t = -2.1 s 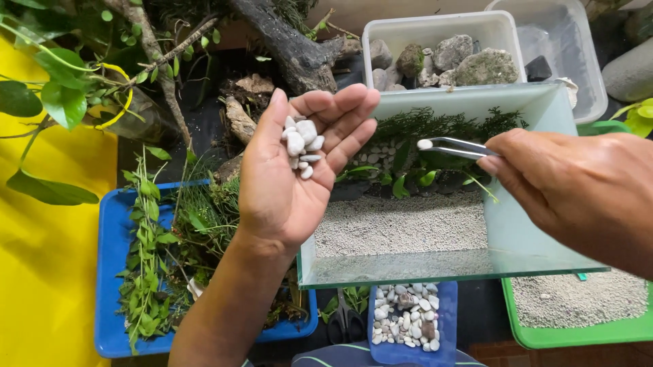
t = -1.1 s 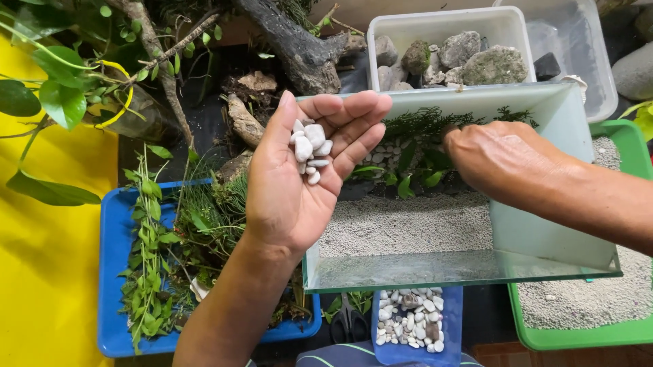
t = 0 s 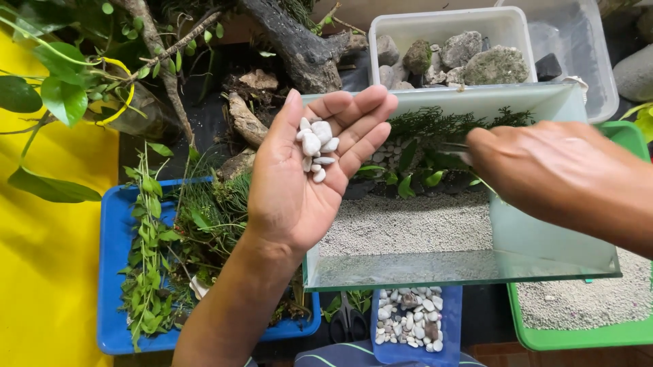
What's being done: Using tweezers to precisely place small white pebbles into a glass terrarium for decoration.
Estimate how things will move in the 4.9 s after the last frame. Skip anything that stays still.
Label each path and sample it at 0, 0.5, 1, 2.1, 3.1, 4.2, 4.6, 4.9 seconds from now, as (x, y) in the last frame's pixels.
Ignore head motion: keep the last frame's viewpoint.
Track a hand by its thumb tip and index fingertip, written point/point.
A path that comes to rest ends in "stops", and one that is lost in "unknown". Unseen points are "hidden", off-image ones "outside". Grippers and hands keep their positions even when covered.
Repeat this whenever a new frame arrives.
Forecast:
metal tweezers: (455, 151) (392, 184) (371, 169) (465, 151) hidden hidden hidden hidden
flat grey-white pebble: (323, 160) (329, 159) (329, 159) (439, 151) hidden hidden hidden hidden
right hand: (490, 161)/(505, 171) (447, 195)/(427, 165) (419, 176)/(410, 158) (524, 159)/(520, 165) (467, 148)/(458, 161) (460, 149)/(460, 159) (455, 149)/(451, 156) (452, 150)/(451, 159)

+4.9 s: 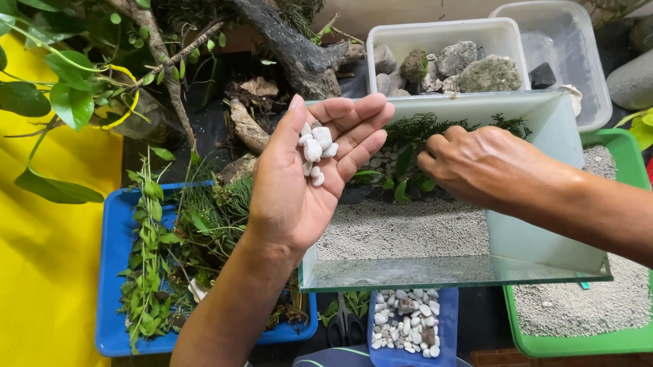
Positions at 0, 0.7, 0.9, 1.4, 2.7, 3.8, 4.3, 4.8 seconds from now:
metal tweezers: hidden (447, 167) (452, 163) (365, 175) (355, 172) (438, 162) hidden hidden
right hand: (448, 156)/(446, 165) (502, 160)/(484, 157) (487, 176)/(479, 150) (408, 171)/(397, 156) (414, 163)/(383, 151) (476, 165)/(475, 166) (448, 159)/(453, 166) (449, 160)/(453, 166)

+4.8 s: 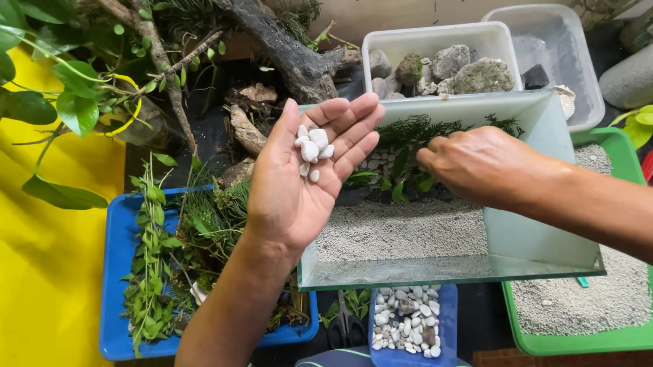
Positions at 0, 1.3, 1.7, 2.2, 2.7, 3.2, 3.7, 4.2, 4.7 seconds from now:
metal tweezers: hidden (359, 163) (355, 165) (411, 182) (433, 161) hidden hidden hidden (390, 173)
small oval white pebble: (314, 176) (320, 175) (318, 176) (370, 189) (412, 167) hidden hidden hidden hidden
left hand: (289, 102)/(346, 109) (303, 101)/(362, 105) (304, 100)/(361, 104) (294, 99)/(353, 103) (293, 99)/(351, 103) (293, 100)/(352, 102) (292, 100)/(351, 103) (287, 99)/(348, 102) (295, 102)/(349, 97)
right hand: (445, 160)/(449, 166) (427, 146)/(377, 139) (422, 150)/(370, 142) (449, 177)/(442, 158) (480, 164)/(471, 159) (453, 156)/(450, 162) (450, 159)/(451, 162) (474, 158)/(462, 156) (444, 179)/(428, 150)

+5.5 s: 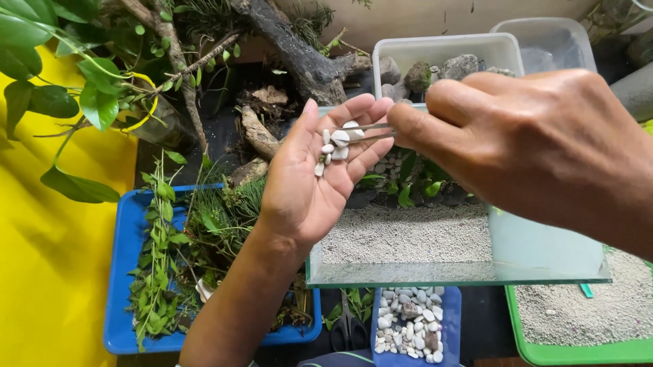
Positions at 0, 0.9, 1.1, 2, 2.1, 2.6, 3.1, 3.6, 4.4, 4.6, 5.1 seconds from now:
metal tweezers: (373, 131) (361, 133) (360, 134) (358, 131) (363, 129) (474, 159) hidden hidden (446, 173) (456, 174) (370, 156)
small white pebble: (325, 136) (322, 134) (322, 134) (320, 136) (324, 134) (433, 160) hidden hidden hidden hidden hidden
right hand: (427, 114)/(401, 107) (391, 133)/(415, 138) (391, 132)/(411, 137) (394, 129)/(410, 138) (395, 131)/(399, 134) (501, 167)/(501, 160) (458, 170)/(460, 178) (451, 167)/(455, 172) (482, 179)/(492, 183) (484, 182)/(491, 168) (427, 142)/(401, 136)

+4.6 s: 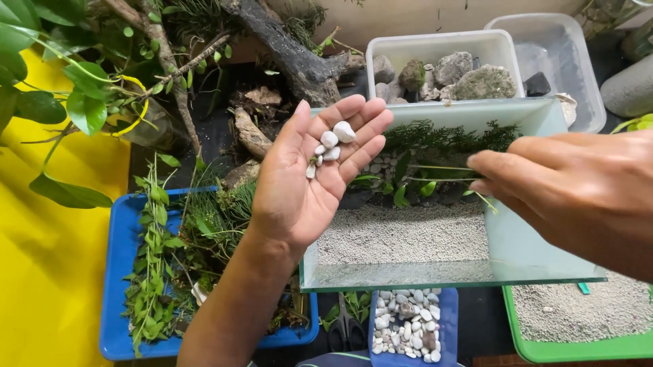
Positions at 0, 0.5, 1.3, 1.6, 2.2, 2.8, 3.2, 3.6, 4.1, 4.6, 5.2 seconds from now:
metal tweezers: (449, 173) (361, 158) (367, 155) (462, 156) hidden hidden hidden hidden hidden hidden hidden
flat white pebble: hidden (335, 156) (334, 156) (417, 156) hidden hidden hidden hidden hidden hidden hidden
left hand: (303, 105)/(362, 103) (305, 105)/(366, 106) (298, 101)/(366, 103) (291, 101)/(361, 98) stops
right hand: (477, 181)/(484, 166) (418, 142)/(392, 137) (403, 155)/(407, 146) (494, 168)/(495, 145) (459, 159)/(462, 164) (454, 158)/(454, 164) (456, 158)/(453, 165) (456, 160)/(453, 168) (457, 157)/(453, 166) (459, 157)/(452, 165) (463, 164)/(460, 166)

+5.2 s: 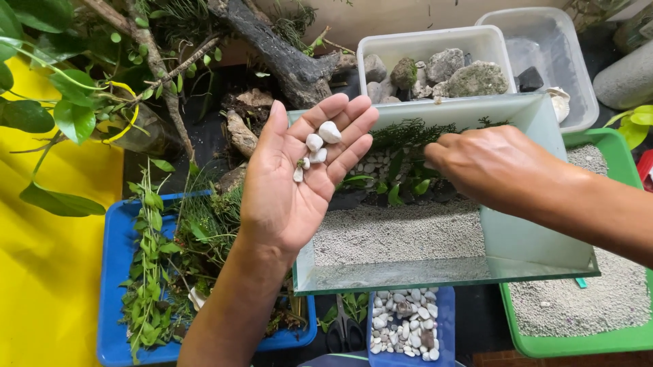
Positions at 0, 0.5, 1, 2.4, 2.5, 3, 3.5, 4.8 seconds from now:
metal tweezers: hidden (393, 172) (338, 173) (362, 171) (364, 169) (361, 162) (360, 166) (411, 169)
angular white pebble: (318, 156) (320, 156) (322, 157) (324, 159) (324, 159) (323, 157) (323, 162) (366, 164)
right hand: (456, 162)/(453, 164) (441, 179)/(431, 153) (391, 158)/(372, 155) (419, 157)/(396, 155) (422, 157)/(399, 154) (394, 163)/(396, 150) (401, 162)/(394, 156) (450, 177)/(448, 158)

